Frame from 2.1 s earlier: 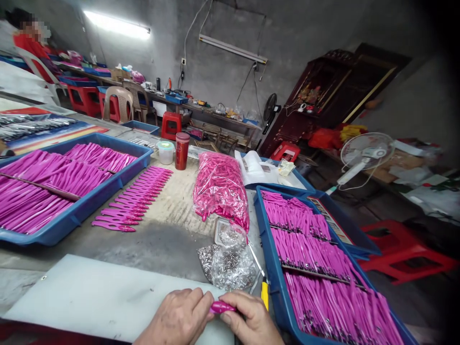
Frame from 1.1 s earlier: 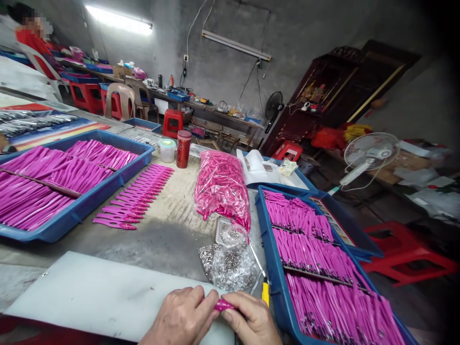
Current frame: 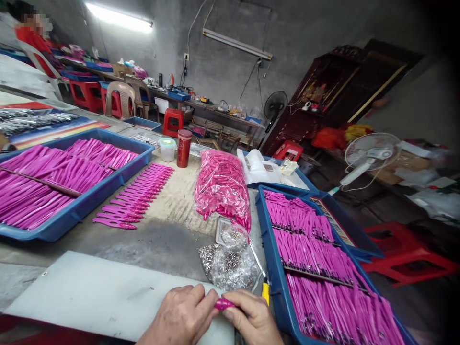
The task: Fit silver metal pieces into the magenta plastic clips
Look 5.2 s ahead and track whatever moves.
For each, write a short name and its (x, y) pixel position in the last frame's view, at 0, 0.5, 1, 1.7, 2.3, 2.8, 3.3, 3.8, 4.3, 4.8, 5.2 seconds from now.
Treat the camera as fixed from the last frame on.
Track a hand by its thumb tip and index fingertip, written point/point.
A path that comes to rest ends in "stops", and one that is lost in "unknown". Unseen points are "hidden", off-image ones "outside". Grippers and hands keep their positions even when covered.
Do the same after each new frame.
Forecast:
magenta plastic clip with glossy tip: (221, 304) (221, 304) (214, 291) (214, 293) (215, 293) stops
left hand: (217, 304)/(215, 302) (216, 303)/(213, 301) (209, 290)/(206, 295) (209, 292)/(206, 296) (207, 295)/(206, 298) stops
right hand: (225, 310)/(217, 307) (223, 309)/(217, 305) (238, 266)/(230, 269) (235, 261)/(230, 267) (233, 262)/(233, 273) (224, 273)/(226, 279) (215, 287)/(211, 297) (219, 290)/(215, 299) (222, 293)/(214, 307) (218, 294)/(213, 303) (233, 270)/(227, 277)

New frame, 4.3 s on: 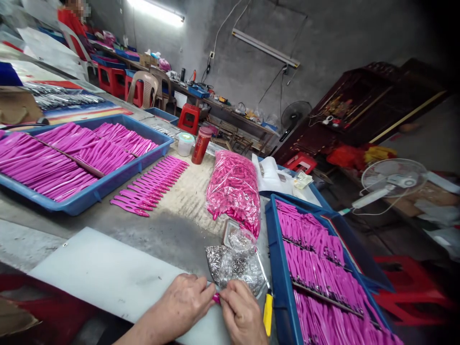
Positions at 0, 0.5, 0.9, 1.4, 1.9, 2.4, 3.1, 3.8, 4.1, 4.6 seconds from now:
right hand: (226, 295)/(216, 306) (222, 295)/(216, 303) (240, 274)/(232, 279) (239, 268)/(234, 276) (239, 266)/(234, 272) (239, 267)/(233, 272) (238, 266)/(232, 271) (242, 268)/(238, 278) (238, 279)/(238, 294) (227, 295)/(223, 309)

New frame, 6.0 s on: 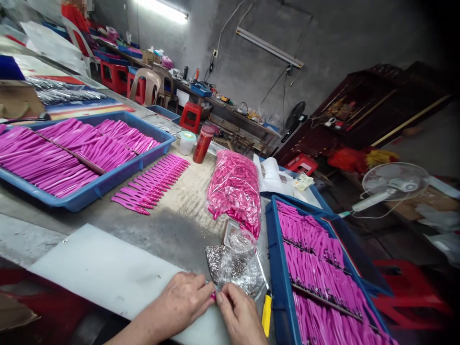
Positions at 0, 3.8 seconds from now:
magenta plastic clip with glossy tip: (213, 296) (123, 214)
left hand: (210, 297)/(207, 298) (79, 183)/(73, 177)

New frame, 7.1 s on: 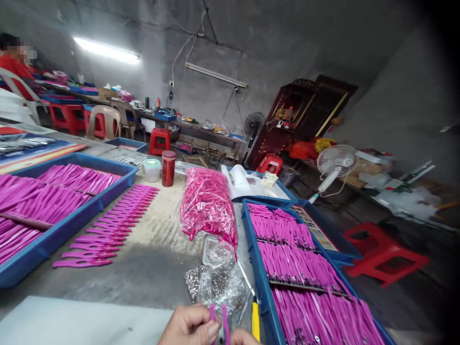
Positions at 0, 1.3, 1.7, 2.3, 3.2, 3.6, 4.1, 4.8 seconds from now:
pair of magenta plastic clip arms: (219, 321) hidden hidden (210, 333) (203, 301) (202, 291) stops

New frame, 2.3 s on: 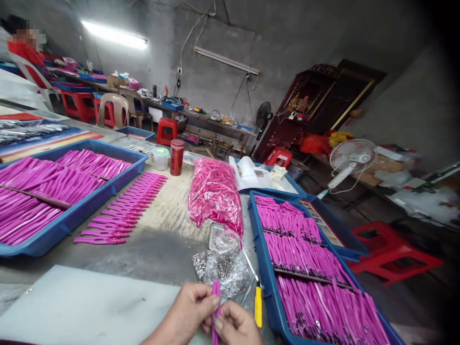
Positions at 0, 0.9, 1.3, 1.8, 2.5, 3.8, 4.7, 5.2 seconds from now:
pair of magenta plastic clip arms: (216, 309) (209, 281) (209, 273) (210, 275) (210, 273) (205, 283) (210, 298) (201, 275)
left hand: (226, 297)/(215, 315) (216, 274)/(206, 291) (213, 273)/(205, 290) (212, 276)/(205, 295) (211, 275)/(203, 292) (213, 270)/(203, 285) (214, 301)/(209, 312) (197, 278)/(200, 277)
right hand: (214, 315)/(216, 328) (207, 287)/(211, 300) (205, 284)/(205, 294) (205, 286)/(204, 298) (205, 284)/(204, 297) (205, 287)/(202, 300) (216, 288)/(218, 307) (209, 255)/(208, 268)

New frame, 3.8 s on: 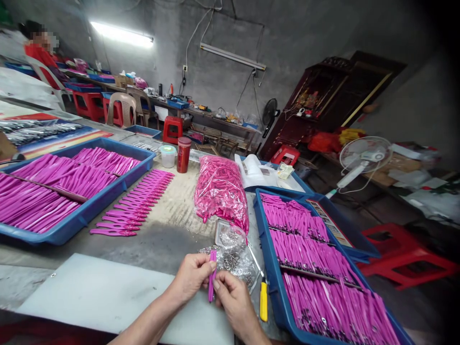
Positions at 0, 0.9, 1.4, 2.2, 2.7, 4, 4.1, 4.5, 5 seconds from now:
pair of magenta plastic clip arms: (212, 275) (216, 289) (208, 268) (208, 266) (208, 269) (212, 293) (212, 295) (211, 304) (211, 304)
glossy magenta clip tip: hidden hidden hidden (203, 222) (218, 253) (227, 292) (225, 296) (217, 303) (223, 302)
left hand: (220, 263)/(210, 277) (220, 292)/(216, 302) (204, 270)/(206, 270) (202, 266)/(205, 269) (204, 273)/(208, 268) (208, 296)/(211, 295) (209, 298)/(210, 299) (209, 305)/(210, 308) (210, 305)/(210, 312)
right hand: (212, 279)/(209, 291) (222, 280)/(224, 298) (215, 249)/(215, 261) (207, 221)/(204, 224) (219, 256)/(214, 256) (225, 293)/(220, 297) (224, 294)/(221, 303) (220, 300)/(216, 309) (218, 308)/(213, 306)

